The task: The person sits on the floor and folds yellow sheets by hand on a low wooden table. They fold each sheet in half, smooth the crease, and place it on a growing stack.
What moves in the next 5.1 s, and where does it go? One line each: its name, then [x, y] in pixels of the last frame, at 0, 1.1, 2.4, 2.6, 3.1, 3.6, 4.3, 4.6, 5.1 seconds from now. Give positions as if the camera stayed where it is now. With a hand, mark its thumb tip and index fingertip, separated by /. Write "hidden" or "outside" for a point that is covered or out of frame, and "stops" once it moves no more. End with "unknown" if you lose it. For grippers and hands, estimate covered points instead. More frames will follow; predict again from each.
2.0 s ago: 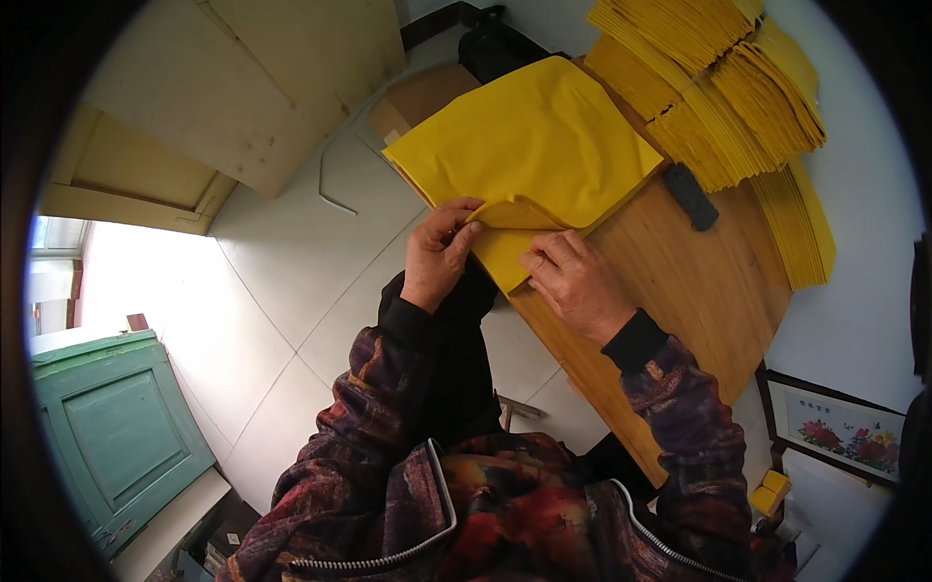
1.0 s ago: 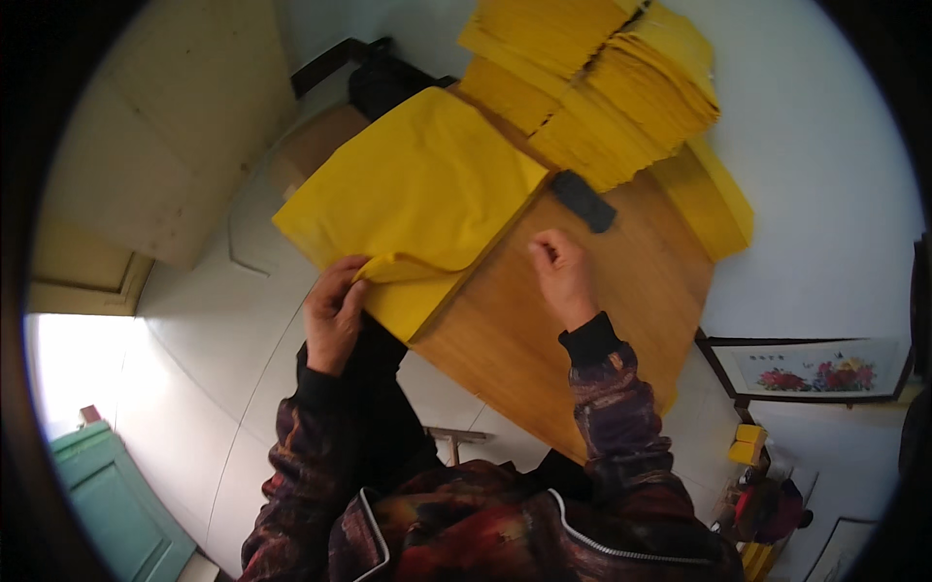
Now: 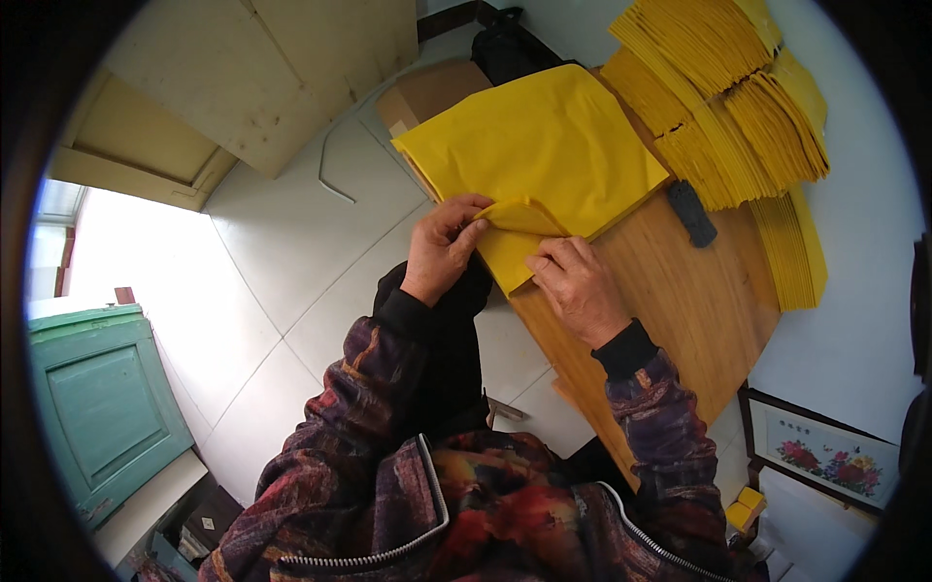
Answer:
thin bunch of yellow paper sheets: [530, 148] [532, 144] [535, 145] [533, 146] [531, 147] [532, 145] [535, 148] [536, 148] [550, 154]
left hand: [482, 222]/[486, 215] [483, 225]/[485, 220] [482, 226]/[483, 219] [481, 224]/[483, 218] [481, 226]/[483, 220] [481, 226]/[482, 219] [478, 231]/[486, 223] [479, 228]/[484, 220] [472, 231]/[429, 167]
right hand: [544, 275]/[538, 263] [540, 255]/[547, 250] [546, 263]/[545, 254] [541, 274]/[536, 265] [537, 263]/[542, 256] [538, 245]/[548, 247] [532, 232]/[546, 173] [526, 264]/[531, 190] [537, 240]/[541, 233]

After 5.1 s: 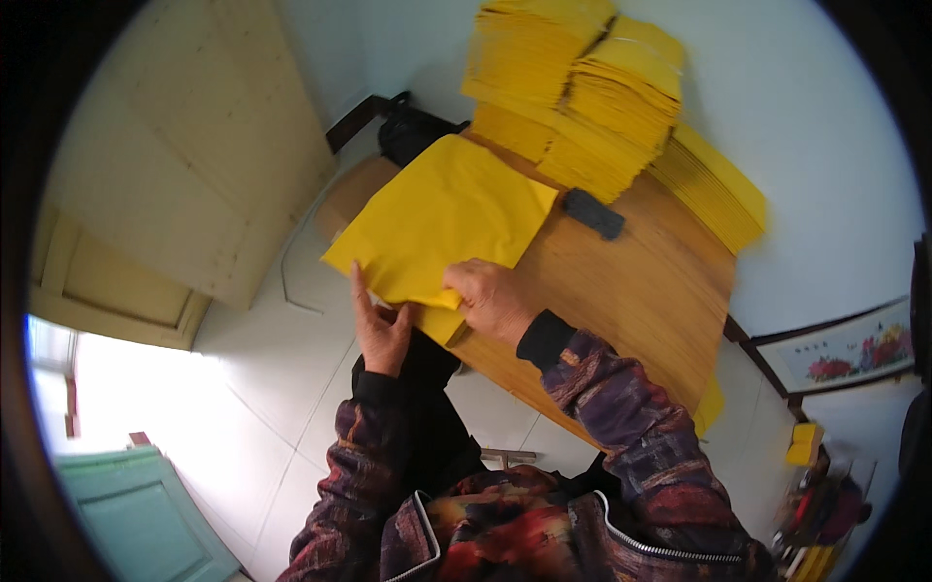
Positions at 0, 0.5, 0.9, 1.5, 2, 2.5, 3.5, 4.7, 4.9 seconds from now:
thin bunch of yellow paper sheets: [441, 221] [585, 325] [616, 348] [620, 343] [602, 341] [616, 348] [609, 350] [619, 359] [622, 359]
left hand: [411, 306]/[359, 266] [393, 306]/[363, 269] [572, 432]/[597, 400] [594, 374]/[604, 348] [596, 315]/[595, 278] [551, 315]/[555, 274] [608, 356]/[613, 319] [544, 417]/[562, 411] [550, 411]/[554, 410]
right hand: [457, 295]/[456, 287] [612, 423]/[603, 416] [641, 445]/[637, 439] [624, 362]/[633, 339] [623, 339]/[648, 314] [657, 386]/[681, 362] [624, 335]/[640, 310] [605, 449]/[610, 431] [609, 447]/[611, 435]

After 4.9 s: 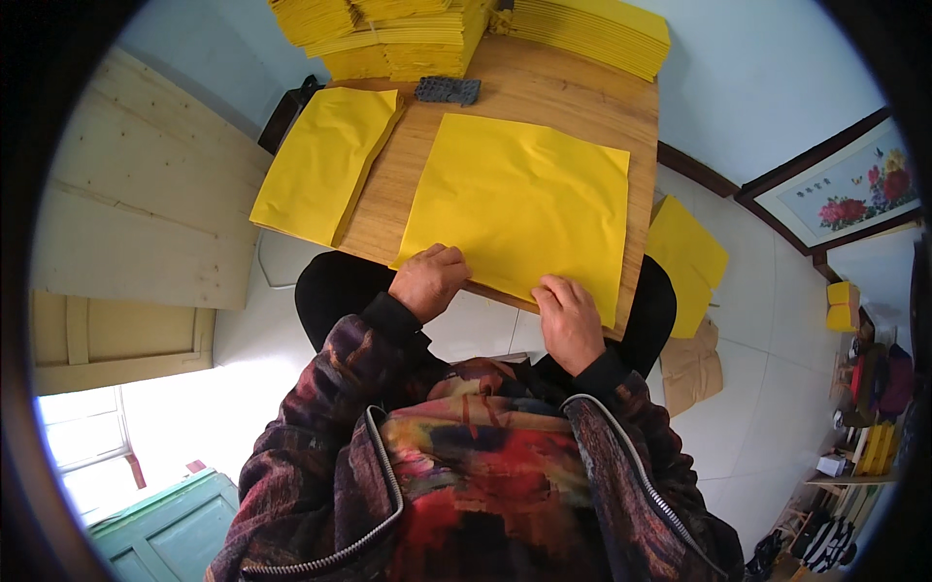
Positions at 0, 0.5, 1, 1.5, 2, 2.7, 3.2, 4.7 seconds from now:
thin bunch of yellow paper sheets: [521, 208] [523, 202] [515, 207] [508, 208] [513, 210] [518, 222] [526, 231] [512, 252]
left hand: [460, 282]/[464, 280] [487, 289]/[481, 259] [486, 291]/[473, 267] [490, 290]/[480, 265] [483, 281]/[481, 259] [483, 290]/[492, 264] [476, 273]/[485, 250] [482, 286]/[487, 263]
right hand: [544, 309]/[540, 295] [554, 280]/[547, 274] [520, 301]/[537, 275] [522, 295]/[539, 275] [520, 293]/[534, 274] [537, 293]/[545, 269] [536, 295]/[541, 268] [540, 284]/[548, 266]

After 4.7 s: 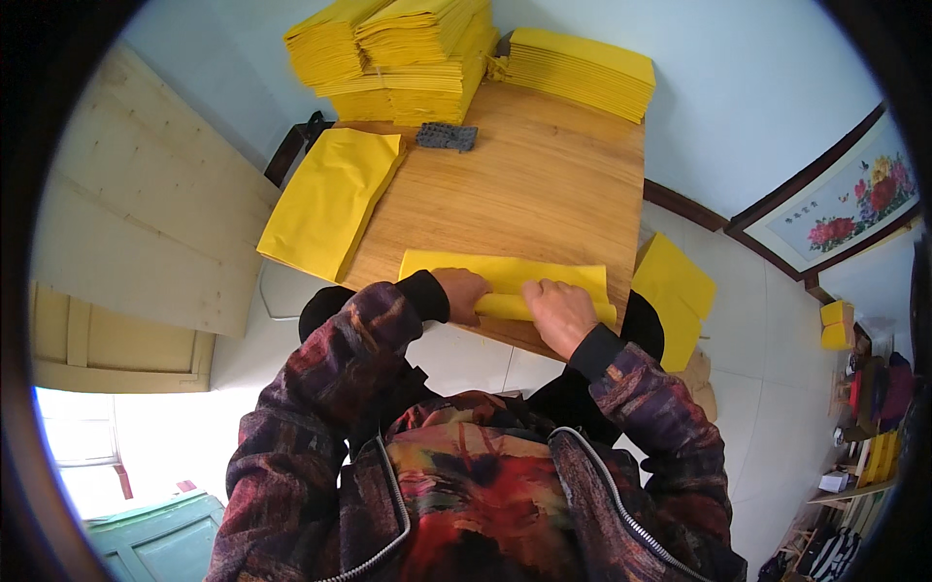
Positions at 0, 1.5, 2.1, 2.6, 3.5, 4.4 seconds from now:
thin bunch of yellow paper sheets: [505, 292] [491, 307] [493, 307] [489, 284] [472, 270] [512, 253]
left hand: [477, 324]/[481, 303] [450, 310]/[460, 288] [449, 298]/[460, 284] [408, 251]/[407, 219] [491, 301]/[505, 291] [525, 273]/[532, 266]
right hand: [532, 323]/[539, 305] [526, 349]/[532, 326] [528, 349]/[534, 323] [527, 343]/[534, 319] [495, 345]/[501, 334] [547, 288]/[551, 299]

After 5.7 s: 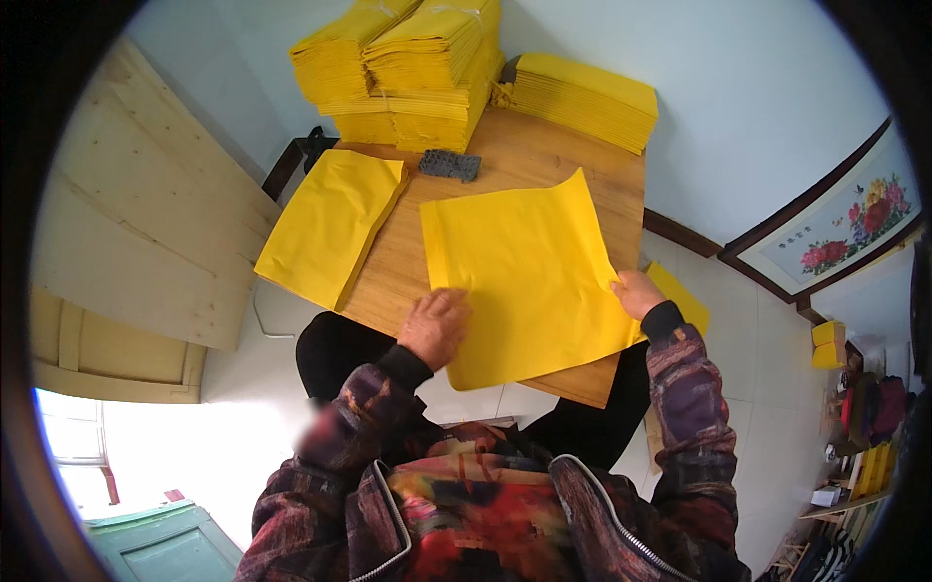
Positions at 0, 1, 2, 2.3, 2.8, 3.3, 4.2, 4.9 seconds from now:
left hand: [458, 330]/[468, 310] [506, 390]/[513, 355] [473, 377]/[484, 339] [478, 384]/[496, 337] [467, 378]/[493, 336] [462, 377]/[490, 337] [504, 401]/[531, 353] [504, 394]/[533, 352]
right hand: [610, 282]/[615, 285] [590, 223]/[592, 219] [631, 353]/[636, 342] [614, 361]/[630, 341] [614, 367]/[622, 348] [598, 340]/[590, 329] [558, 334]/[557, 319] [597, 245]/[603, 229]

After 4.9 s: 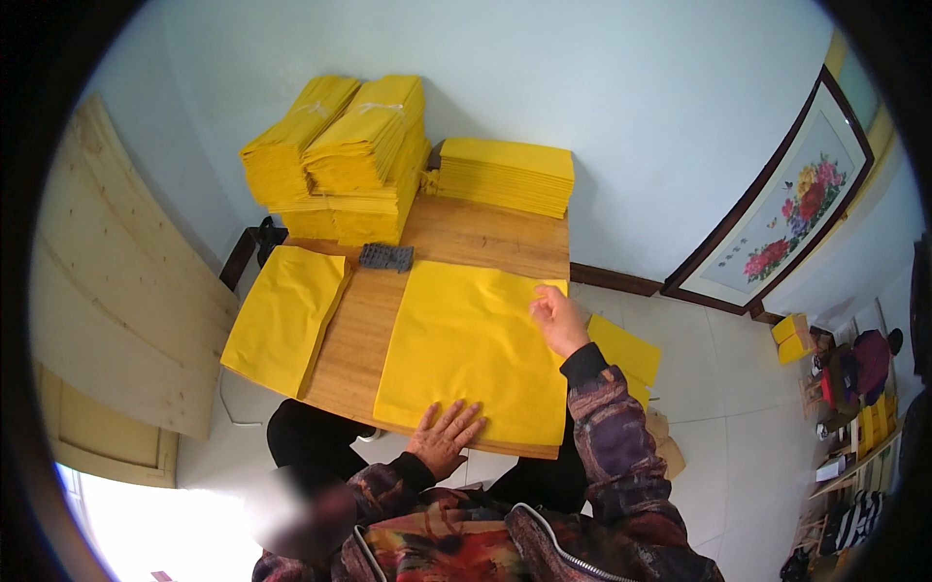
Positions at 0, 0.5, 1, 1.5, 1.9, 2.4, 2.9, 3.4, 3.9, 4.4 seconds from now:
left hand: [464, 461]/[483, 419] [466, 465]/[485, 422] [453, 463]/[468, 420] [388, 403]/[367, 368] [382, 401]/[370, 365] [423, 446]/[424, 399] [389, 431]/[403, 407] [378, 403]/[381, 396] [388, 367]/[378, 361] [389, 359]/[378, 355]
right hand: [528, 313]/[532, 296] [477, 399]/[472, 378] [509, 389]/[507, 366] [578, 387]/[585, 371] [562, 397]/[570, 377] [540, 422]/[558, 387] [525, 459]/[527, 419] [550, 430]/[548, 416] [551, 395]/[559, 400] [556, 390]/[565, 400]

